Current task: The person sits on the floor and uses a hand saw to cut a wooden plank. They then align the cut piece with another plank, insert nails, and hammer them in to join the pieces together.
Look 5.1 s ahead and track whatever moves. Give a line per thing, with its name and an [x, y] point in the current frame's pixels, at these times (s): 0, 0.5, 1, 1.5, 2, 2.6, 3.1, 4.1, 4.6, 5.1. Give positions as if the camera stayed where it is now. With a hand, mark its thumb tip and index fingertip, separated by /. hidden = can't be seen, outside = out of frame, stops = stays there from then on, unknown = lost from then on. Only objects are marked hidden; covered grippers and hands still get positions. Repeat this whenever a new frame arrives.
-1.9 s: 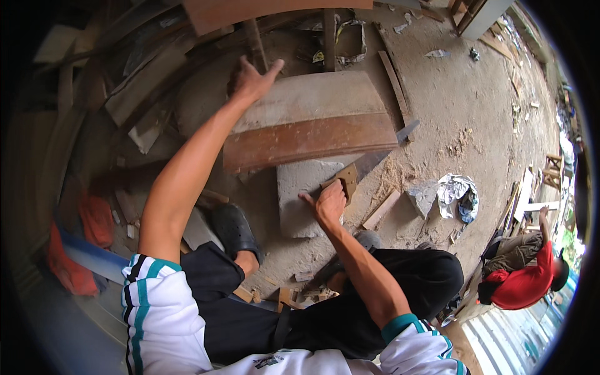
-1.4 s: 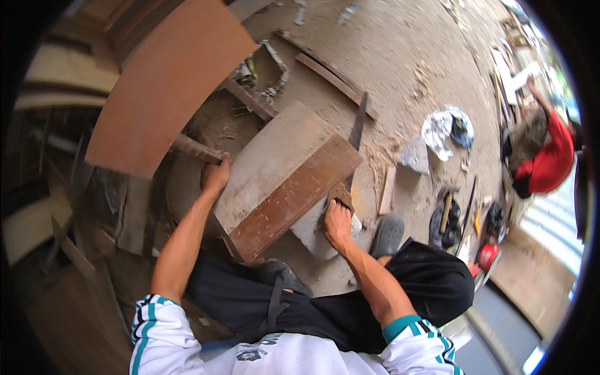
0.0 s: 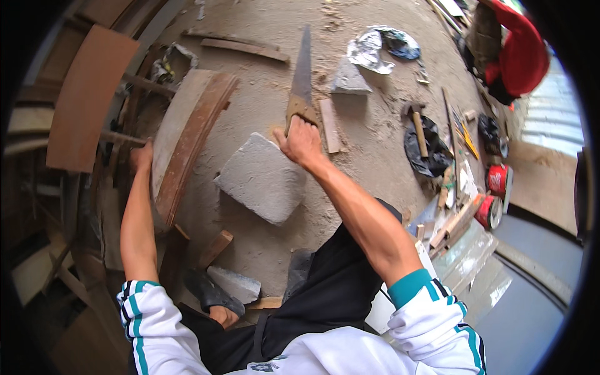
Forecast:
wooden chair with plywood backrest: [174, 127] [167, 134] [167, 134] [167, 134] [167, 134] [173, 130] [181, 129] [182, 125] [182, 113] [190, 119]
reddish-brown plank: [194, 145] [204, 144] [204, 144] [204, 144] [204, 144] [196, 153] [197, 153] [200, 144] [199, 140] [211, 134]
hand saw with wooden handle: [302, 84] [361, 112] [362, 107] [366, 114] stops
claw hammer with wooden handle: [418, 128] [418, 128] [416, 125] [401, 127] [328, 122] [259, 167] [254, 166] [252, 168] [256, 177] [325, 208]
left hand: [151, 138]/[140, 153] [325, 125]/[322, 100] [346, 156]/[351, 129] [340, 154]/[343, 131] [247, 124]/[247, 118] [201, 123]/[197, 105] [202, 121]/[195, 99] [185, 135]/[177, 119] [181, 127]/[177, 115] [156, 138]/[152, 146]
right hand: [274, 136]/[295, 125] [338, 145]/[351, 147] [404, 136]/[417, 133] [389, 133]/[391, 138] [333, 132]/[341, 133] [278, 167]/[290, 172] [278, 167]/[288, 168] [266, 181]/[273, 173] [269, 189]/[276, 181] [322, 211]/[327, 212]

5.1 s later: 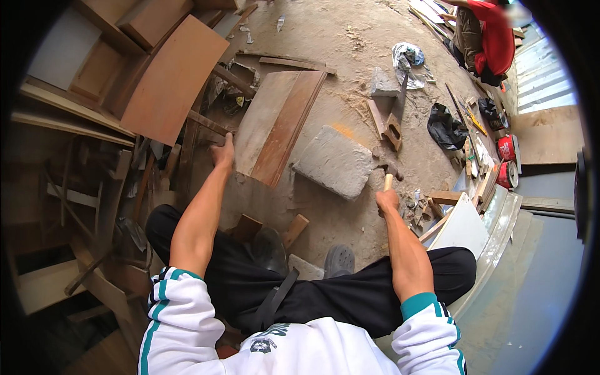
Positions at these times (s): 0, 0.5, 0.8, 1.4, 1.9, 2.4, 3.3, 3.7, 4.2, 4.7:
wooden chair with plywood backrest: [261, 120] [253, 119] [259, 120] [257, 118] [255, 117] [260, 115] [287, 132] [288, 135] [289, 137] [294, 133]
reddish-brown plank: [290, 126] [286, 124] [289, 123] [290, 123] [286, 124] [289, 125] [325, 146] [327, 149] [325, 151] [330, 150]
claw hammer with wooden handle: [388, 182] [367, 197] [373, 200] stops
short wooden batten: [293, 232] [293, 232] [293, 232] [292, 234] [322, 164] [327, 149] [333, 173] [333, 175] hidden hidden
left hand: [230, 134]/[220, 145] [213, 161]/[223, 169] [221, 150]/[228, 162] [245, 146]/[229, 168] [240, 148]/[238, 163] [245, 145]/[246, 163] [278, 163]/[272, 177] [281, 168]/[276, 182] stops
right hand: [381, 193]/[384, 195] [351, 193]/[357, 180] [322, 182]/[318, 176] [298, 224]/[291, 219] [348, 173]/[348, 157] [316, 178]/[337, 168] [325, 171]/[326, 166] [325, 177]/[325, 169] [320, 181]/[322, 176] [316, 180]/[315, 167]

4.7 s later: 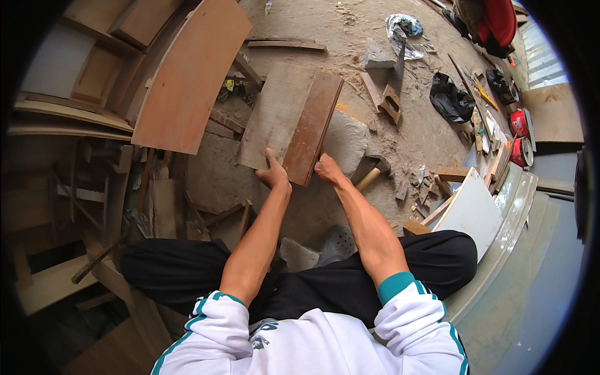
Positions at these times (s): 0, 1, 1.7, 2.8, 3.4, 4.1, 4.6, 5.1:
wooden chair with plywood backrest: [275, 114] [271, 118] [267, 122] [275, 125] [272, 122] [269, 120] [257, 118] [248, 118]
reddish-brown plank: [312, 128] [309, 129] [305, 132] [310, 135] [311, 133] [310, 127] [296, 116] [279, 117]
short wooden batten: hidden hidden hidden [319, 164] [321, 157] [334, 134] [328, 135] [327, 135]
left hand: [266, 150]/[263, 165] [264, 150]/[264, 163] [273, 169]/[278, 168] [281, 154]/[285, 153] [216, 150]/[213, 149] [227, 116]/[233, 129] [222, 129]/[224, 135] [216, 131]/[217, 137]
right hand: [308, 161]/[307, 148] [305, 162]/[307, 151] [302, 163]/[307, 151] [306, 162]/[307, 156] [311, 158]/[317, 149] [329, 151]/[338, 155] [325, 153]/[329, 161] [315, 140]/[337, 140]

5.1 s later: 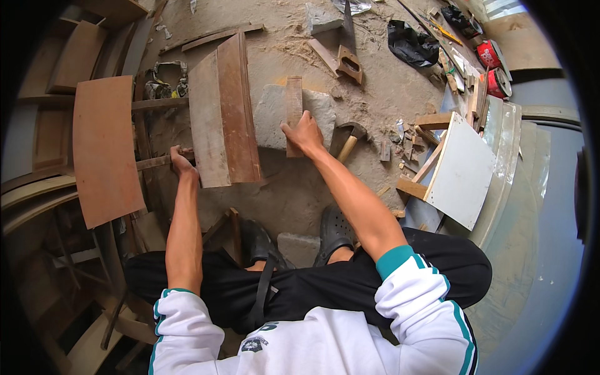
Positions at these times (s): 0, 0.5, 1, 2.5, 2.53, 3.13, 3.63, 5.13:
wooden chair with plywood backrest: [206, 120] [205, 124] [211, 123] [222, 116] [221, 116] [235, 114] [250, 113] [256, 112]
reddish-brown plank: [238, 109] [236, 112] [243, 111] [261, 103] [261, 104] [279, 102] [294, 104] [305, 103]
short wooden batten: [294, 114] [282, 97] [307, 94] [296, 108] [295, 109] [304, 117] hidden hidden
square grey concrete block: [294, 119] [288, 122] [293, 120] [306, 116] [306, 116] [325, 112] stops
left hand: [178, 145]/[181, 151] [178, 148]/[182, 153] [178, 146]/[185, 152] [188, 140]/[191, 148] [187, 140]/[191, 148] [196, 137]/[202, 144] [210, 133]/[214, 140] [295, 150]/[274, 129]
right hand: [282, 123]/[306, 116] [288, 114]/[304, 102] [307, 112]/[325, 94] [283, 124]/[314, 113] [283, 125]/[313, 113] [304, 112]/[304, 111] [292, 122]/[297, 119] [298, 127]/[313, 129]

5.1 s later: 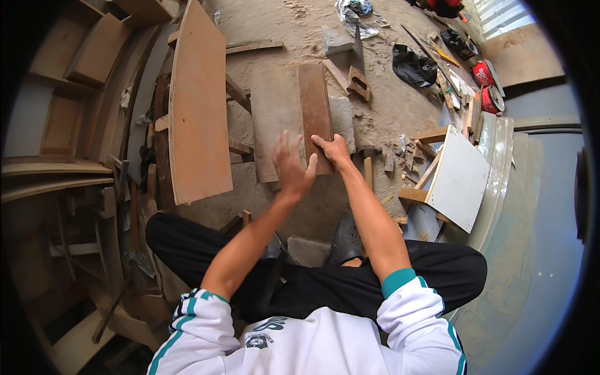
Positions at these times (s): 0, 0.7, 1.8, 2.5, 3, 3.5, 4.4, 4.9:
left hand: [311, 155]/[293, 135] [313, 144]/[310, 123] [302, 183]/[304, 141] [303, 180]/[290, 136] [304, 178]/[291, 137] [305, 179]/[291, 138] [313, 145]/[303, 127] [330, 136]/[310, 121]
right hand: [312, 137]/[324, 140] [320, 143]/[337, 141] [309, 141]/[326, 133] [312, 141]/[332, 124] [313, 143]/[331, 123] [312, 144]/[332, 128] [320, 136]/[336, 127] [411, 145]/[407, 147]

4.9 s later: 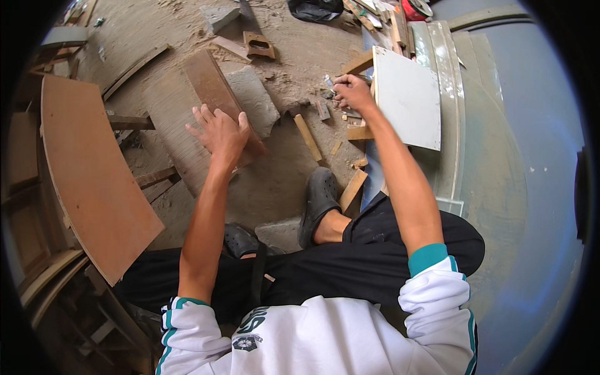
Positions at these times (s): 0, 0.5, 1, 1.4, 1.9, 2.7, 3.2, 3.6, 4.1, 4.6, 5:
small nails: hidden [358, 154] [337, 152] [311, 146] [351, 159] [272, 119] [211, 124] [211, 128] [206, 129] [210, 131] [213, 133]
left hand: [243, 115]/[217, 110] [361, 152]/[357, 143] [344, 155]/[338, 150] [322, 149]/[316, 145] [357, 163]/[351, 157] [270, 114]/[263, 108] [215, 128]/[212, 126] [216, 131]/[212, 128] [211, 132]/[207, 130] [214, 134]/[211, 130] [218, 138]/[214, 133]
right hand: [336, 84]/[333, 87] [350, 154]/[348, 158] [369, 146]/[370, 145] [371, 147]/[370, 147] [370, 148]/[369, 149] [271, 117]/[273, 117] [215, 121]/[212, 119] [243, 99]/[244, 99] [236, 131]/[246, 103] stops

